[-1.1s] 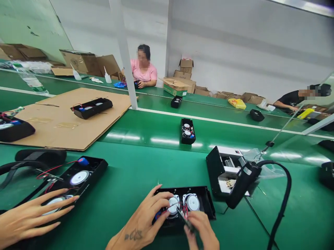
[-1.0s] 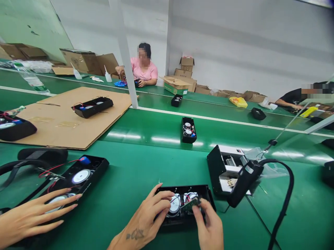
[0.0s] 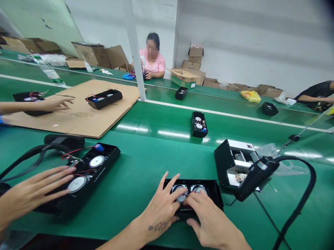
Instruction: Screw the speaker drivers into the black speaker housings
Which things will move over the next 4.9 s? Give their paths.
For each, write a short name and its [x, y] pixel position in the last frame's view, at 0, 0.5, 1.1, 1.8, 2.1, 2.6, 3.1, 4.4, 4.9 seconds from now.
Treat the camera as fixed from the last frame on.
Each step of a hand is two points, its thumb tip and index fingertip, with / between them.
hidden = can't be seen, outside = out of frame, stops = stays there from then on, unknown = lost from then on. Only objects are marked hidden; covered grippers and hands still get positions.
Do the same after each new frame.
black speaker housing with two drivers: [192, 197] [194, 187] [193, 188] [192, 189] [192, 188] [192, 196] stops
black electric screwdriver: [256, 178] [256, 178] [256, 178] [256, 178] [256, 178] [256, 177] [309, 195] [233, 197] [237, 202]
left hand: [180, 218]/[182, 207] [180, 209]/[179, 201] [183, 207]/[176, 200] [184, 203]/[175, 193] [186, 202]/[173, 193] [179, 217]/[176, 209] [180, 216]/[176, 208] [186, 215]/[187, 209] [186, 211]/[188, 206]
right hand: [192, 216]/[182, 207] [191, 202]/[182, 198] [192, 200]/[182, 194] [184, 202]/[182, 189] [183, 196]/[180, 188] [249, 180]/[257, 173] [271, 183]/[281, 181] [196, 194]/[205, 181] unknown

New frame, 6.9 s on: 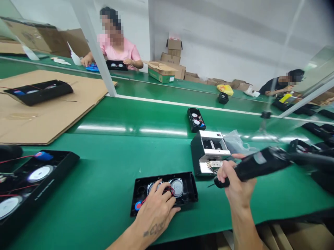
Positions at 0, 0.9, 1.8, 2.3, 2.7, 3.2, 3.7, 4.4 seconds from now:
black electric screwdriver: [253, 166] [231, 194] [255, 213] [240, 212] [234, 199] [252, 212] [249, 216] [251, 211]
left hand: [180, 206]/[174, 205] [181, 207]/[175, 205] [179, 205]/[181, 209] [179, 214]/[178, 200] [177, 211]/[179, 196] [176, 202]/[179, 208] stops
right hand: [224, 161]/[234, 157] [200, 186]/[206, 178] [220, 199]/[229, 185] [205, 195]/[214, 183] [205, 189]/[213, 178] [220, 198]/[228, 186] [215, 199]/[223, 185] [219, 197]/[227, 183]

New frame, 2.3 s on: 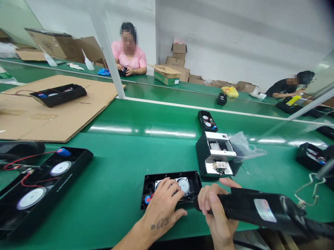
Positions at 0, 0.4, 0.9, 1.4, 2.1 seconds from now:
black electric screwdriver: [248, 208] [241, 197] [260, 209] [257, 212] [259, 207]
left hand: [186, 212]/[184, 198] [184, 209]/[186, 195] [183, 200]/[186, 206] stops
right hand: [213, 192]/[222, 181] [213, 186]/[221, 176] [228, 194]/[235, 184] [223, 195]/[230, 183] [226, 194]/[235, 181]

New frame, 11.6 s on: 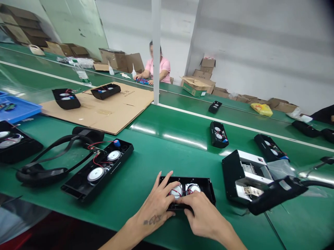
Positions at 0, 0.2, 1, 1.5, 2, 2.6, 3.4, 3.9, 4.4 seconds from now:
black speaker housing with two drivers: [187, 192] [188, 192] [188, 186] [188, 187] [185, 191] [195, 193] stops
black electric screwdriver: [277, 195] [277, 195] [277, 195] [277, 195] [280, 207] [316, 199] [235, 197] [225, 198] [230, 204]
left hand: [173, 212]/[174, 205] [175, 208]/[178, 201] [178, 200]/[171, 194] [176, 205]/[174, 198] [174, 208]/[172, 202] [185, 210]/[182, 205] [188, 212]/[191, 205] [190, 209]/[189, 203] [188, 209]/[188, 203]
right hand: [187, 211]/[173, 207] [186, 209]/[176, 202] [180, 197]/[176, 189] [185, 193]/[180, 180] [263, 193]/[268, 194] [278, 181]/[287, 184] [203, 190]/[209, 185] [195, 191]/[201, 189] [211, 195]/[217, 191]

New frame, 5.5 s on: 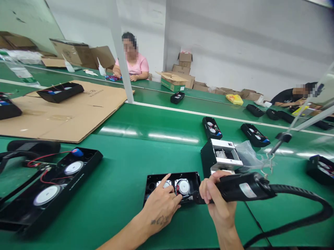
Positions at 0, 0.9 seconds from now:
black electric screwdriver: [236, 188] [269, 169]
right hand: [209, 181]/[213, 177] [246, 155]/[253, 159]

